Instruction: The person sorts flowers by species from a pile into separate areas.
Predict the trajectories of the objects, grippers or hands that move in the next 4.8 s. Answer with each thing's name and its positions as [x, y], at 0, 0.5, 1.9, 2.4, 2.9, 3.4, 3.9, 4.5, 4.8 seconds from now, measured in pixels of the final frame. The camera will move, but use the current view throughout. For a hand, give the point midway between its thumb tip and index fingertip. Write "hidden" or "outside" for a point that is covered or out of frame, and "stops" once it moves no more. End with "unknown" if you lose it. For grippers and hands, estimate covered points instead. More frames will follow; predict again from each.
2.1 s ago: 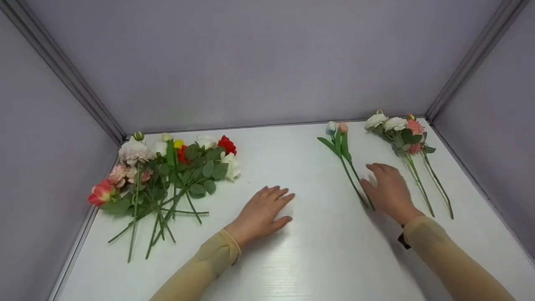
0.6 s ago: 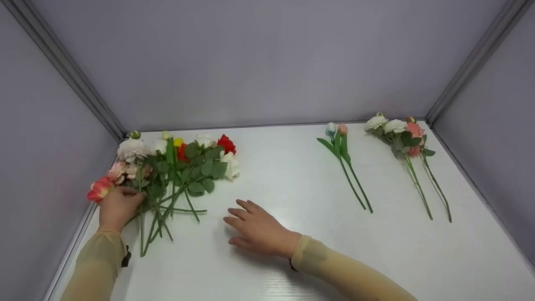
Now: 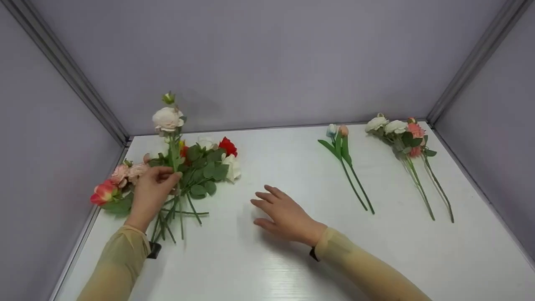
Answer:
pale blush peony stem: [173, 149] [247, 143] [277, 148] [274, 149] [276, 150] [304, 143] [389, 127] [423, 143] [421, 145]
left hand: [181, 170] [251, 169] [281, 178] [281, 180] [284, 180] [304, 189] [336, 223] unknown
right hand: [254, 209] [270, 204] [276, 211] [279, 211] [283, 208] [315, 193] [398, 172] [433, 182] [433, 187]

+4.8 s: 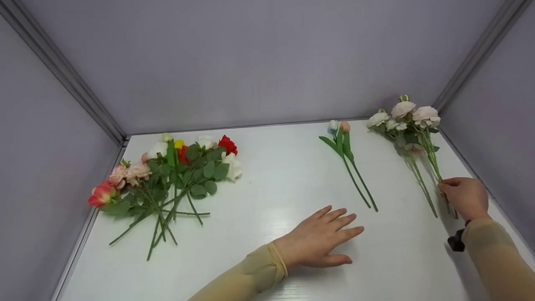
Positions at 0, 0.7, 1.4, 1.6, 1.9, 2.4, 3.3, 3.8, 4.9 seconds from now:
cream tulip: [174, 172] [174, 172] [174, 172] [174, 172] [174, 172] [174, 172] [175, 173] [179, 161] [277, 168]
right hand: [436, 183] [433, 185] [427, 171] [404, 167] [351, 171] [266, 207] [237, 220] [251, 211] [281, 224]

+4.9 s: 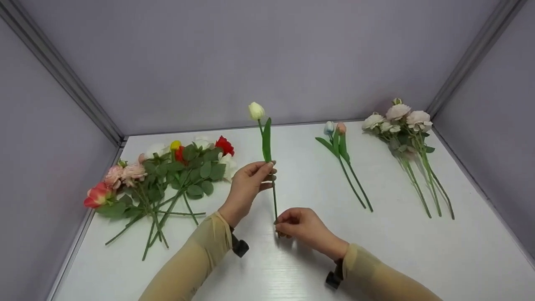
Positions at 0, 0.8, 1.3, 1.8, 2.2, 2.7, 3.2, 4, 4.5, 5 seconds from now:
cream tulip: [270, 166] [275, 172] [275, 171] [276, 173] [277, 172] [285, 172] [326, 159] [332, 165] stops
left hand: [275, 165] [278, 175] [279, 174] [281, 174] [283, 172] [284, 174] [305, 214] [307, 220] [272, 193] [184, 176]
right hand: [277, 224] [279, 215] [281, 213] [284, 211] [285, 210] [296, 204] [334, 181] [343, 184] [332, 173] [278, 199]

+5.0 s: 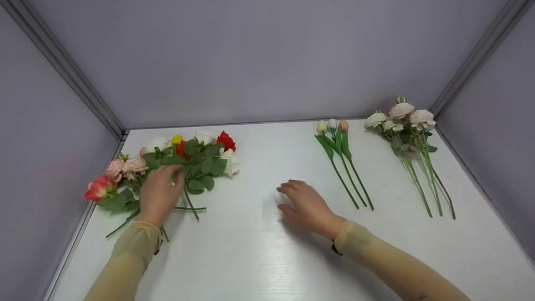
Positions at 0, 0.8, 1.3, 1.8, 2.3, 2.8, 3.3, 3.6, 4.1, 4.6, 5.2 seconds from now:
peach-pink peony stem: [138, 181] [138, 181] [141, 182] [149, 164] [208, 152] [257, 146] [261, 154] [263, 154] [277, 155] [282, 156] [321, 145]
left hand: [186, 170] [142, 196] [147, 191] [156, 168] [216, 159] [263, 154] [267, 153] [269, 156] [281, 158] [286, 161] [302, 173]
right hand: [279, 195] [228, 229] [235, 228] [242, 224] [252, 213] [264, 205] [271, 214] [274, 215] [278, 204] [283, 203] [327, 184]

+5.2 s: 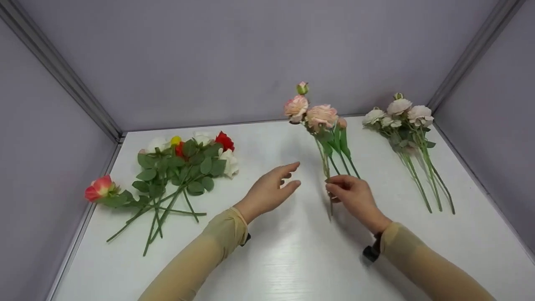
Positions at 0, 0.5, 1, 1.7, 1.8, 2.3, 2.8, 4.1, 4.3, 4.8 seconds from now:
peach-pink peony stem: [320, 144] [387, 145] [402, 155] stops
white rose with leafy stem: [186, 172] [186, 172] [186, 172] [186, 172] [186, 172] [186, 172] [186, 172] [186, 172] [181, 174] [190, 161]
left hand: [301, 172] [336, 223] stops
right hand: [326, 182] [395, 174] [412, 184] [411, 182] [410, 181] [402, 170] [339, 172] [223, 230] unknown

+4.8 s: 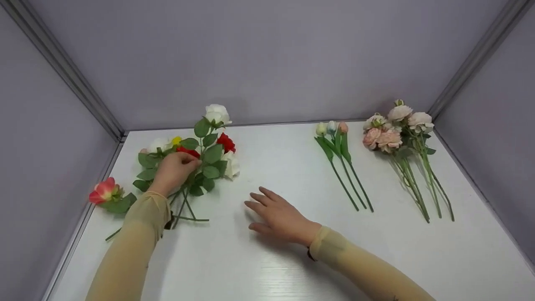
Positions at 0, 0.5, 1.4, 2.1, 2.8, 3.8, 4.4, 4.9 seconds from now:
white rose with leafy stem: [199, 161] [245, 153] [269, 151] [273, 155] [273, 155] [267, 161] [263, 168] [264, 169]
left hand: [202, 161] [246, 152] [272, 155] [275, 163] [276, 165] [268, 170] [265, 176] [263, 178]
right hand: [249, 212] [266, 197] [274, 209] [274, 211] [274, 212] [282, 201] [298, 200] [298, 199]

